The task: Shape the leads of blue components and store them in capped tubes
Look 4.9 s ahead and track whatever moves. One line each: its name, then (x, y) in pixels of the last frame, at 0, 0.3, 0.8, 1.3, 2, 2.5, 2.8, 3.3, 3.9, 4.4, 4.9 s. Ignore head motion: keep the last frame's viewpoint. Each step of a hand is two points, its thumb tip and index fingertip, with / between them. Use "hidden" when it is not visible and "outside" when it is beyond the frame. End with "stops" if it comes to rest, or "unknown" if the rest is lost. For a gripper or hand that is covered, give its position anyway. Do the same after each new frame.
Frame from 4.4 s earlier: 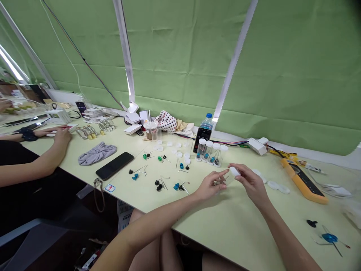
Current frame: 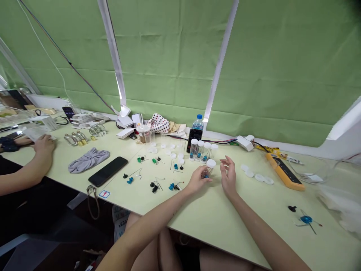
clear tube with white cap: (209, 169) (206, 166) (207, 165) (214, 156) stops
clear tube with white cap: (213, 151) (213, 151) (229, 157) (229, 156) (229, 158) (222, 157) (220, 156) stops
blue component: (306, 220) (306, 220) (306, 220) (306, 220) (306, 220) (306, 220) (306, 220) (306, 220) (306, 220) (306, 216) (275, 210)
black component: (292, 209) (292, 209) (292, 209) (292, 209) (292, 209) (292, 209) (292, 209) (292, 209) (292, 209) (292, 205) (253, 200)
left hand: (214, 182)/(212, 170) (207, 178)/(204, 165) (207, 179)/(204, 171) (209, 176)/(202, 162) (207, 175)/(203, 163) (215, 176)/(214, 170) (215, 176)/(215, 168) (226, 200)/(229, 196) (226, 193)/(235, 194) (226, 192)/(233, 192) (221, 189)/(226, 186)
right hand: (223, 166)/(227, 157) (209, 161)/(215, 152) (227, 164)/(237, 156) (212, 161)/(213, 156) (226, 163)/(238, 155) (219, 165)/(221, 159) (218, 165)/(219, 159) (254, 202)/(251, 191) (296, 210)/(307, 204) (297, 209)/(303, 203) (254, 204)/(249, 194)

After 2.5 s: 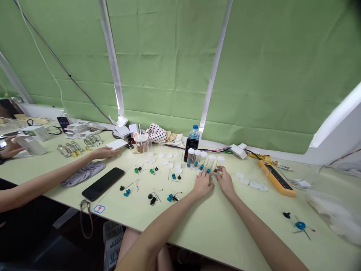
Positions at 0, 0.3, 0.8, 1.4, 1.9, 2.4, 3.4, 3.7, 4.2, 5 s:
blue component: (300, 225) (300, 225) (300, 225) (300, 225) (300, 221) (272, 217) (219, 208) stops
black component: (287, 215) (287, 215) (287, 215) (287, 215) (286, 211) (250, 208) (213, 205) stops
left hand: (213, 185)/(212, 178) (213, 185)/(212, 177) (225, 208)/(228, 205) (225, 201)/(233, 202) (225, 200)/(231, 200) (219, 197)/(224, 194) (208, 186)/(212, 184) (210, 188)/(213, 186) (210, 186)/(214, 185) (211, 186)/(214, 183)
right hand: (216, 173)/(217, 167) (215, 173)/(216, 167) (252, 209)/(248, 198) (291, 215)/(300, 209) (292, 214)/(296, 209) (252, 212)/(247, 202) (230, 185)/(228, 180) (230, 180)/(227, 175) (232, 179)/(234, 173) (242, 167)/(243, 163)

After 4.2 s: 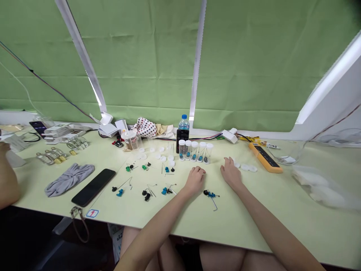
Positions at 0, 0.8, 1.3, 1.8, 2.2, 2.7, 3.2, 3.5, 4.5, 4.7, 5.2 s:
blue component: (212, 195) (212, 195) (212, 195) (212, 195) (212, 195) (212, 195) (211, 195) (212, 194) (214, 185) stops
black component: (206, 193) (206, 193) (206, 193) (206, 193) (206, 193) (206, 193) (207, 193) (207, 192) (203, 179) stops
straight metal lead: (211, 195) (211, 195) (211, 195) (211, 195) (211, 195) (211, 195) (211, 195) (211, 195) (211, 195) (211, 195) (212, 186)
round white cap: (231, 160) (231, 160) (201, 170) (199, 169) (200, 170) (202, 173) (201, 173) (201, 173) hidden hidden hidden
round white cap: (237, 165) (237, 165) (226, 167) (214, 169) (206, 173) stops
left hand: (203, 176)/(206, 174) (203, 176)/(206, 172) (201, 173)/(200, 167) (199, 171)/(198, 165) (203, 173)/(200, 166) (207, 182)/(205, 180) (209, 198)/(208, 191) (207, 191)/(209, 192) (205, 179)/(204, 178) stops
right hand: (223, 166)/(225, 159) (232, 154)/(233, 149) (220, 155)/(219, 151) (216, 171)/(215, 173) (210, 174)/(209, 177) (213, 176)/(210, 179) (214, 199)/(213, 193) (212, 197)/(214, 195) (216, 192)/(222, 196) (219, 193)/(220, 196) (217, 182)/(218, 186)

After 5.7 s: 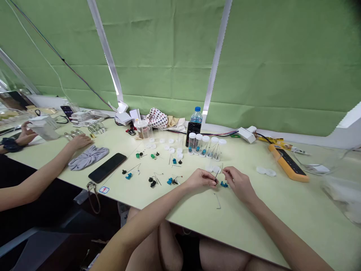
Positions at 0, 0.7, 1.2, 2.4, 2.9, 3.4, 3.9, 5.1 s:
blue component: (224, 184) (224, 184) (225, 185) (222, 176) (220, 178) (219, 179) (209, 165) (210, 164)
straight metal lead: (222, 171) (227, 165) (233, 163) (231, 164) (227, 167) (225, 168) (210, 157) (210, 156)
left hand: (217, 185)/(218, 183) (216, 183)/(216, 180) (225, 187)/(226, 185) (223, 180)/(225, 174) (219, 177)/(225, 175) (219, 179)/(224, 176) (210, 164)/(212, 162) (209, 165)/(211, 161)
right hand: (226, 173)/(224, 174) (229, 171)/(228, 170) (235, 169)/(233, 168) (234, 170)/(231, 169) (237, 172)/(229, 171) (232, 171)/(227, 171) (218, 188)/(218, 192) (215, 197)/(215, 202)

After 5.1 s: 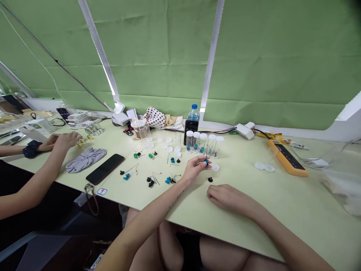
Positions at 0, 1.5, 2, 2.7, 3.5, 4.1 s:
blue component: (206, 162) (210, 167) (205, 167) (205, 172) (205, 174) (205, 176)
bent metal lead: hidden (219, 171) (221, 175) (223, 179) (219, 179) (218, 172)
left hand: (206, 163)/(208, 159) (212, 169)/(212, 167) (209, 172)/(208, 169) (212, 180)/(210, 164) (214, 175)/(214, 175) (209, 170)/(210, 169)
right hand: (213, 195)/(214, 200) (222, 168)/(221, 174) (219, 176)/(221, 181) (221, 170)/(221, 175) (218, 173)/(218, 179) (226, 170)/(223, 169)

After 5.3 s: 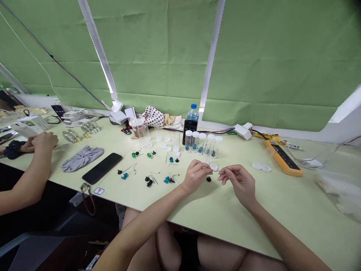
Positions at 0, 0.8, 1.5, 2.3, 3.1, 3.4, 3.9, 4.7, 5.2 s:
blue component: (204, 175) (204, 175) (204, 175) (204, 175) (203, 165) (204, 165) (203, 164) (205, 166) (206, 167)
bent metal lead: (221, 172) (217, 171) (214, 172) (223, 166) (219, 167) (215, 169) (213, 169) stops
left hand: (211, 173)/(213, 172) (210, 171)/(212, 171) (212, 173)/(213, 171) (207, 171)/(208, 168) (205, 165)/(207, 162) (205, 166)/(207, 162) (204, 165)/(206, 159) (206, 168)/(207, 165) (208, 171)/(208, 166)
right hand: (228, 172)/(227, 171) (225, 171)/(223, 171) (215, 176)/(214, 177) (222, 170)/(223, 170) (219, 170)/(219, 171) (216, 173)/(215, 173) (215, 176)/(214, 175) stops

